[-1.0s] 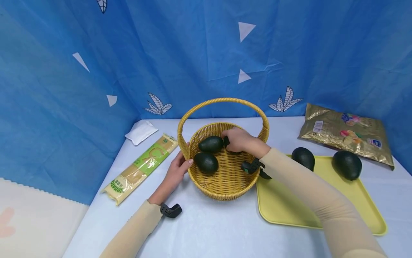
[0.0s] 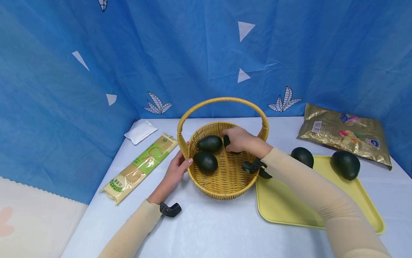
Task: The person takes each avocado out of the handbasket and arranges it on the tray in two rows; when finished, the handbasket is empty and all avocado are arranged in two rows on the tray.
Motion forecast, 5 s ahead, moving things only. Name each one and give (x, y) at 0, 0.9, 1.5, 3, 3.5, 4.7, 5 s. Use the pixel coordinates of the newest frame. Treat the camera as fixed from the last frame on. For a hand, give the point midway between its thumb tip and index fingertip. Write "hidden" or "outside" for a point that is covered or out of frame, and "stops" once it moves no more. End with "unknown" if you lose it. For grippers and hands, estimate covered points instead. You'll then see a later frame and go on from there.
dark green avocado: (230, 141) (234, 146) (246, 153) (274, 194) (271, 201) stops
right hand: (223, 143) (227, 147) (239, 155) (268, 191) (263, 196) (265, 195) (266, 193)

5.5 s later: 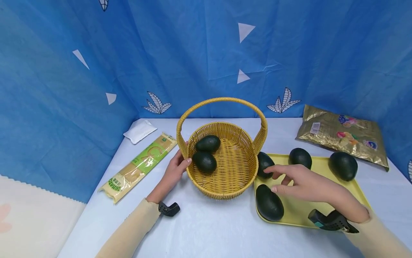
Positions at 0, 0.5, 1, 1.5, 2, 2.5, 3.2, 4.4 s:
dark green avocado: (208, 144) (208, 144) (208, 144) (208, 144) (206, 146) (207, 146) (213, 144) (226, 147)
right hand: (268, 182) (244, 169) (219, 151) (210, 145) (206, 150) (207, 150) (208, 148) (220, 150)

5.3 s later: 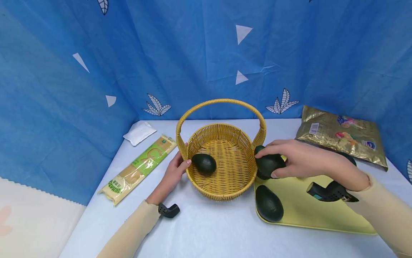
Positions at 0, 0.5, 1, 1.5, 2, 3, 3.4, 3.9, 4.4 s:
dark green avocado: (270, 164) (297, 173) (313, 192) (317, 208) stops
right hand: (265, 169) (292, 176) (309, 193) (314, 207) (314, 207) (310, 188) (284, 173) (253, 167) (230, 163)

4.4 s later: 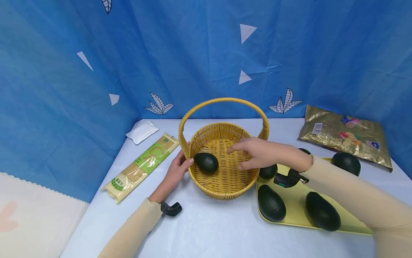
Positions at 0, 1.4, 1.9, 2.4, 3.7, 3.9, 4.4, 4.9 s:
dark green avocado: (206, 163) (206, 163) (211, 161) (224, 158) (344, 176) (352, 185) (363, 206) (369, 213)
right hand: (233, 162) (202, 167) (206, 165) (220, 164) (342, 176) (351, 183) (360, 202) (364, 210)

